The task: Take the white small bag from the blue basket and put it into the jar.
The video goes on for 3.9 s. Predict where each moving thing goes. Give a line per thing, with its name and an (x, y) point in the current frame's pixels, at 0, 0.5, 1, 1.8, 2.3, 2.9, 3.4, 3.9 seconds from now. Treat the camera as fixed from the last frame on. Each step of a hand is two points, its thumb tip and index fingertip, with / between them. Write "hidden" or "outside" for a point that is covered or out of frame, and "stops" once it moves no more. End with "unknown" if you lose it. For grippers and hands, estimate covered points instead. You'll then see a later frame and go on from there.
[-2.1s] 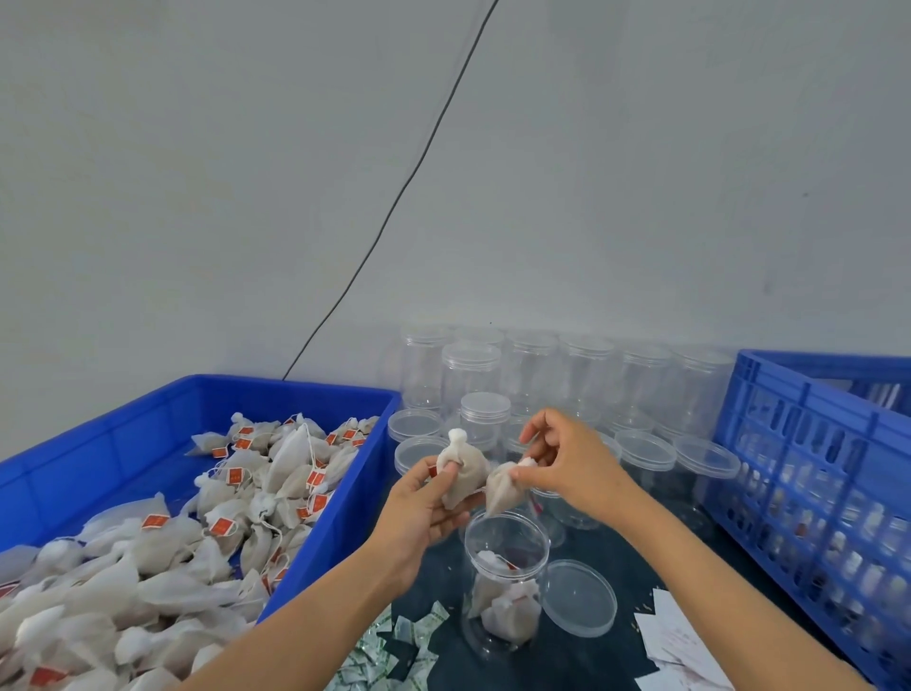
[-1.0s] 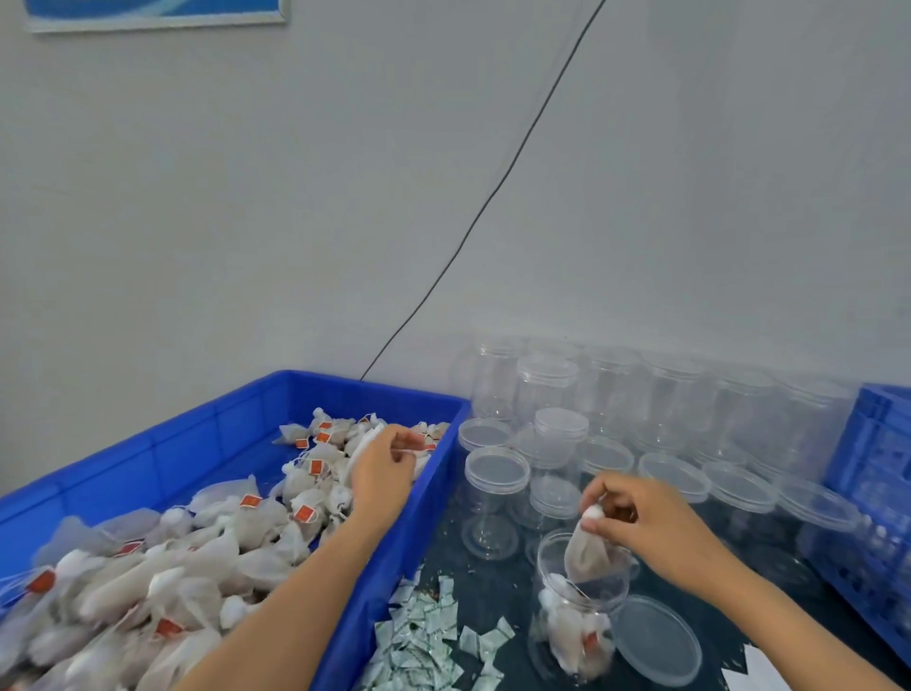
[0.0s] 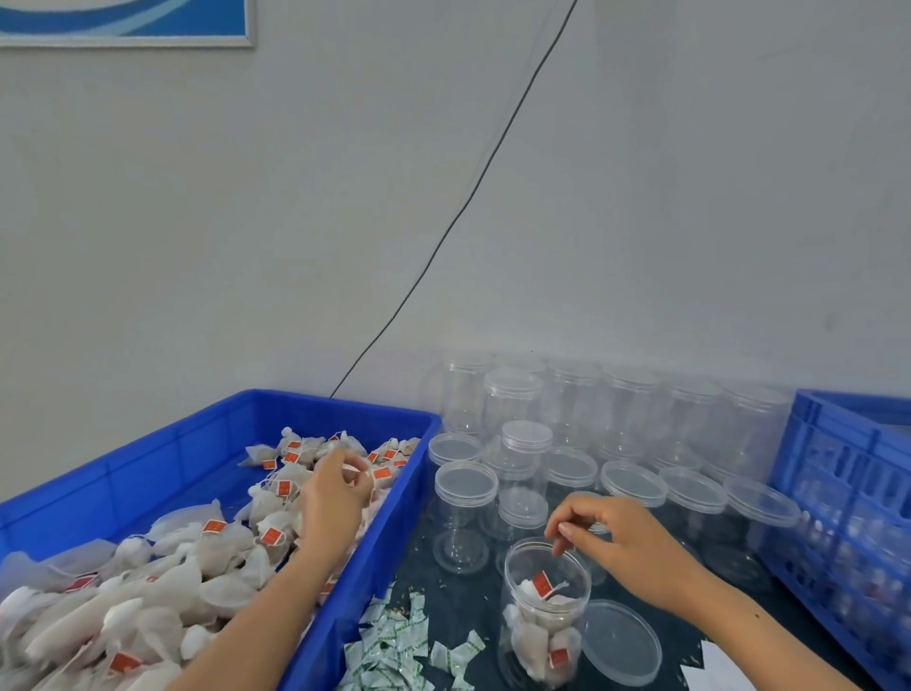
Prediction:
white tea bag with red tag: hidden (357, 518) (370, 471) (554, 502) (543, 595) stops
small green and white sachet: hidden hidden hidden hidden hidden hidden (500, 532) (546, 567)
left hand: (365, 472)/(365, 467) (354, 540)/(363, 521) (363, 468)/(371, 483) (488, 503)/(498, 483) (454, 536)/(490, 544) (466, 651)/(458, 634) (502, 532)/(488, 537) (555, 572)/(542, 566)
right hand: (555, 529)/(545, 541) (476, 488)/(456, 492) (355, 494)/(361, 453) (532, 491)/(541, 485) (555, 559)/(546, 566) (649, 588)/(624, 581) (737, 663)/(735, 653) (727, 689)/(752, 686)

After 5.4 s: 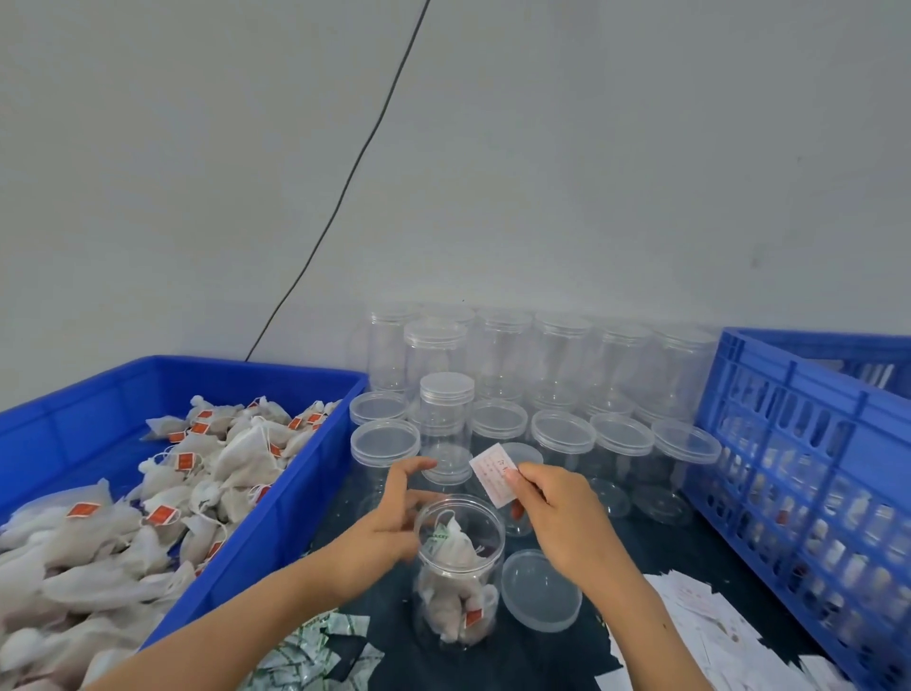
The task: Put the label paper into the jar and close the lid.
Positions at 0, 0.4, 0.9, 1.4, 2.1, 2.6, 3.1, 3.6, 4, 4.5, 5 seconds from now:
clear plastic jar: (458, 573) (458, 575) (453, 508) (453, 504) (435, 491) (441, 496) (441, 498) (437, 489) (443, 471) (434, 511) (442, 476)
clear round jar lid: (541, 590) (541, 590) (541, 590) (541, 590) (534, 589) (541, 454) (494, 444) (456, 477) (495, 451) (470, 486) (489, 460)
small green and white sachet: (440, 534) (441, 536) (433, 489) (441, 489) hidden hidden hidden hidden hidden hidden hidden
white paper label with red print: (495, 474) (472, 496) (461, 520) (472, 526) (445, 484) (451, 487) (453, 491) hidden hidden hidden hidden
left hand: (421, 556)/(447, 467) (465, 614)/(449, 517) (484, 577)/(453, 466) (488, 573)/(455, 451) (481, 531)/(424, 429) (480, 538)/(435, 435) (486, 544)/(437, 444) (468, 558)/(449, 447) (415, 448)/(456, 473) (409, 454)/(436, 555) (404, 440)/(446, 466)
right hand: (505, 477)/(503, 499) (476, 487)/(486, 472) (464, 501)/(460, 502) (459, 498)/(444, 493) (513, 626)/(520, 523) (495, 468)/(555, 412) (479, 457)/(511, 449) (413, 516)/(449, 423) (439, 469)/(486, 383) (442, 511)/(427, 425) (458, 437)/(467, 399)

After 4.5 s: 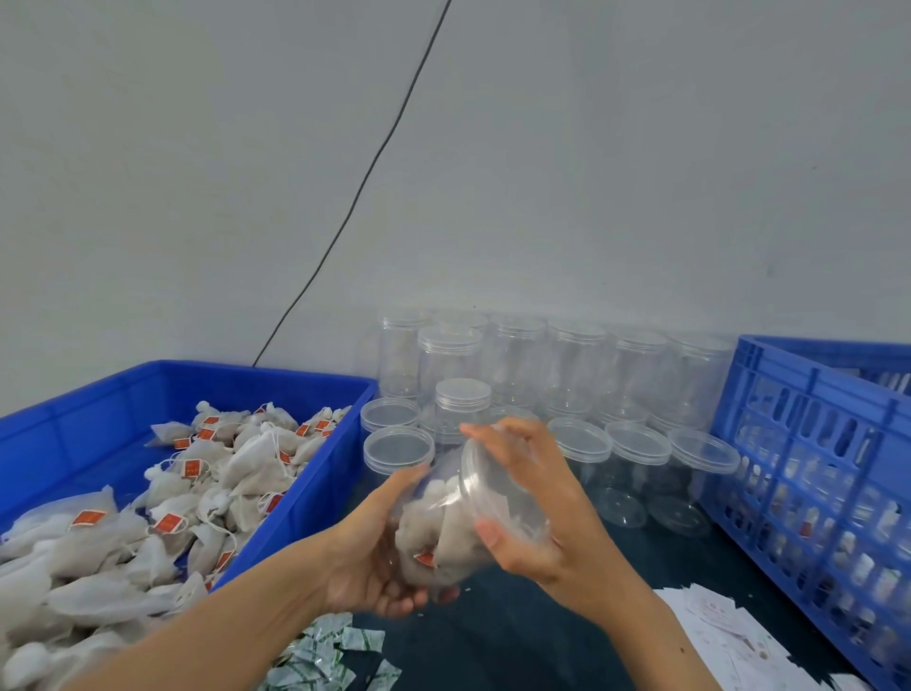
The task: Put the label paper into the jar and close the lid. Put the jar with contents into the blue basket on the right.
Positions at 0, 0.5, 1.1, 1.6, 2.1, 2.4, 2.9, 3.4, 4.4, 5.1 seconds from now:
clear plastic jar: (458, 520) (464, 484) (456, 491) (456, 494) (463, 497) (492, 475) (684, 415) outside hidden hidden
clear round jar lid: (503, 494) (520, 467) (522, 489) (515, 476) (523, 460) (541, 418) (710, 332) outside hidden hidden
left hand: (430, 461)/(458, 567) (424, 447)/(464, 474) (427, 444)/(451, 464) (425, 449)/(461, 477) (425, 461)/(468, 492) (439, 454)/(501, 491) (627, 416)/(632, 415) (827, 277)/(880, 197) (824, 398)/(820, 404) (654, 389)/(684, 383)
right hand: (469, 521)/(454, 431) (486, 443)/(491, 404) (526, 455)/(510, 398) (504, 482)/(496, 426) (494, 452)/(503, 407) (506, 442)/(560, 379) (674, 361)/(717, 289) (899, 228)/outside (846, 450)/(841, 437) (736, 391)/(715, 396)

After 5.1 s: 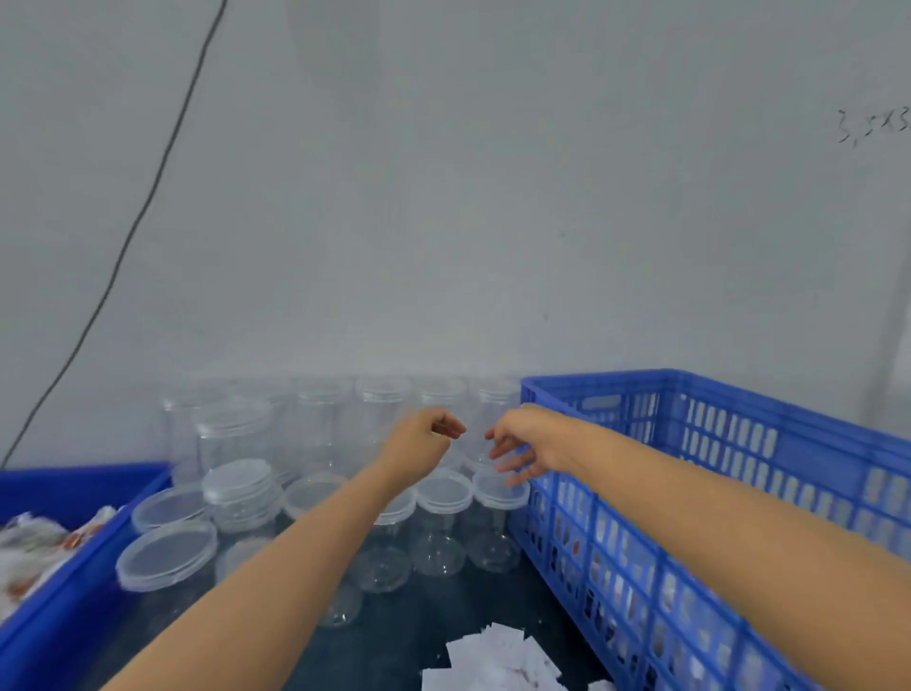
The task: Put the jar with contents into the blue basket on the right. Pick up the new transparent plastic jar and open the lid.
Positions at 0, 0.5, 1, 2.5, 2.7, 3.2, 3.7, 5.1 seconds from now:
clear plastic jar: (382, 543) (376, 535) (379, 487) outside outside outside outside outside
clear round jar lid: (389, 503) (384, 497) (385, 445) (296, 643) (281, 683) (327, 663) (323, 665) outside
left hand: (434, 445)/(461, 434) (403, 518)/(367, 475) (411, 469)/(353, 411) outside/(294, 644) outside/(299, 652) outside/(309, 643) outside/(309, 647) outside/(239, 677)
right hand: (497, 439)/(487, 444) (414, 500)/(411, 495) (404, 465)/(420, 420) (250, 659)/(291, 594) outside/(251, 641) outside/(294, 609) outside/(283, 605) outside

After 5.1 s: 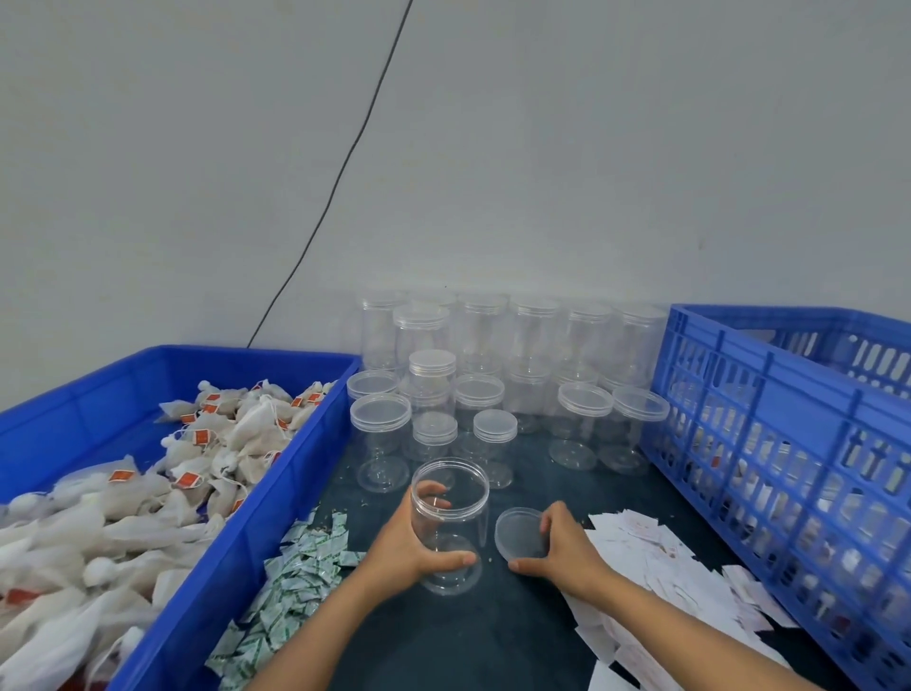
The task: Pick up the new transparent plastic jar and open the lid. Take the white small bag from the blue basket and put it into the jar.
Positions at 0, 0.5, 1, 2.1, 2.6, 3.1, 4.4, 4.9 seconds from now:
bunch of white tea bags: hidden hidden hidden (163, 544) (130, 460) (130, 439) (244, 399) (361, 369)
white tea bag with red tag: hidden hidden hidden hidden hidden hidden (119, 521) (173, 464)
left hand: (475, 567)/(447, 496) (452, 558)/(429, 494) (238, 454)/(259, 439) (148, 573)/(183, 528) (140, 455)/(122, 461) (135, 427)/(147, 434) (154, 536)/(158, 510) (191, 454)/(184, 454)
right hand: (507, 560)/(541, 531) (487, 437)/(486, 444) (334, 430)/(318, 422) (141, 587)/(168, 529) (137, 588)/(179, 536) (62, 496)/(155, 441) (229, 397)/(239, 392) (359, 374)/(352, 346)

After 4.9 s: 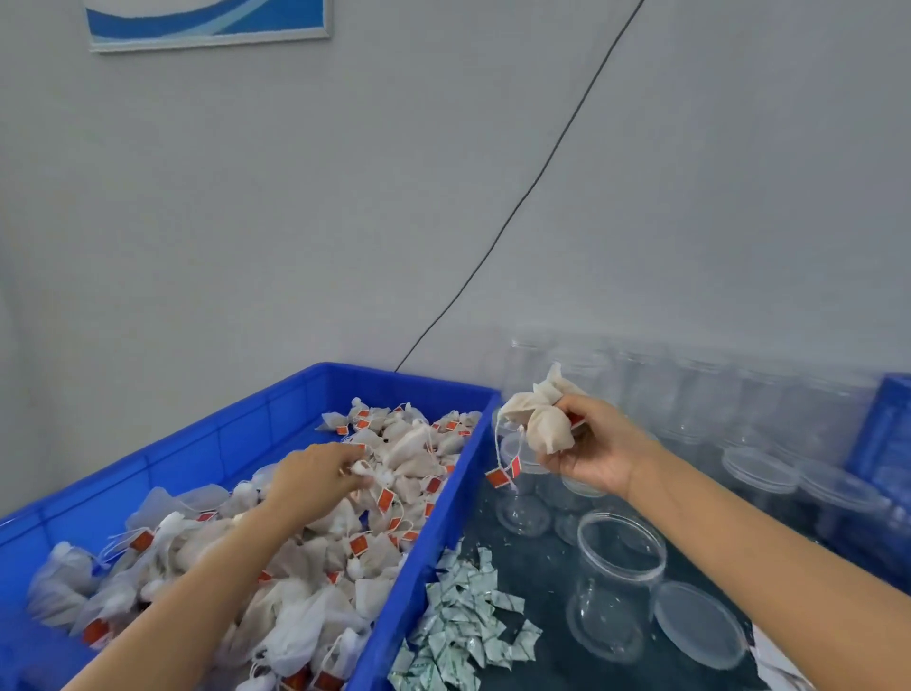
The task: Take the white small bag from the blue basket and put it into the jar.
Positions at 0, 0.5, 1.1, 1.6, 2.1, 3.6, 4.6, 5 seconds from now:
bunch of white tea bags: (544, 413) (656, 431) (733, 460) (709, 472) (737, 500) (715, 479) (623, 526) (613, 593)
white tea bag with red tag: (373, 479) (578, 469) (649, 614) stops
white tea bag with red tag: hidden hidden hidden (686, 440) (648, 508) (650, 588) (650, 588) hidden
white tea bag with red tag: hidden hidden hidden (673, 502) (680, 576) (680, 576) (680, 576) hidden
white tea bag with red tag: hidden hidden hidden hidden (754, 519) (639, 514) (618, 569) hidden
left hand: (376, 470)/(368, 468) (556, 448)/(541, 456) (671, 510)/(649, 461) (631, 425)/(637, 430) (628, 481)/(626, 498) (642, 510)/(638, 498) (577, 507)/(594, 480) (561, 535)/(602, 523)
right hand: (542, 418)/(536, 389) (657, 435)/(646, 410) (729, 459)/(691, 441) (700, 473)/(678, 465) (713, 482)/(703, 475) (695, 488)/(682, 488) (613, 500)/(631, 498) (634, 547)/(607, 564)

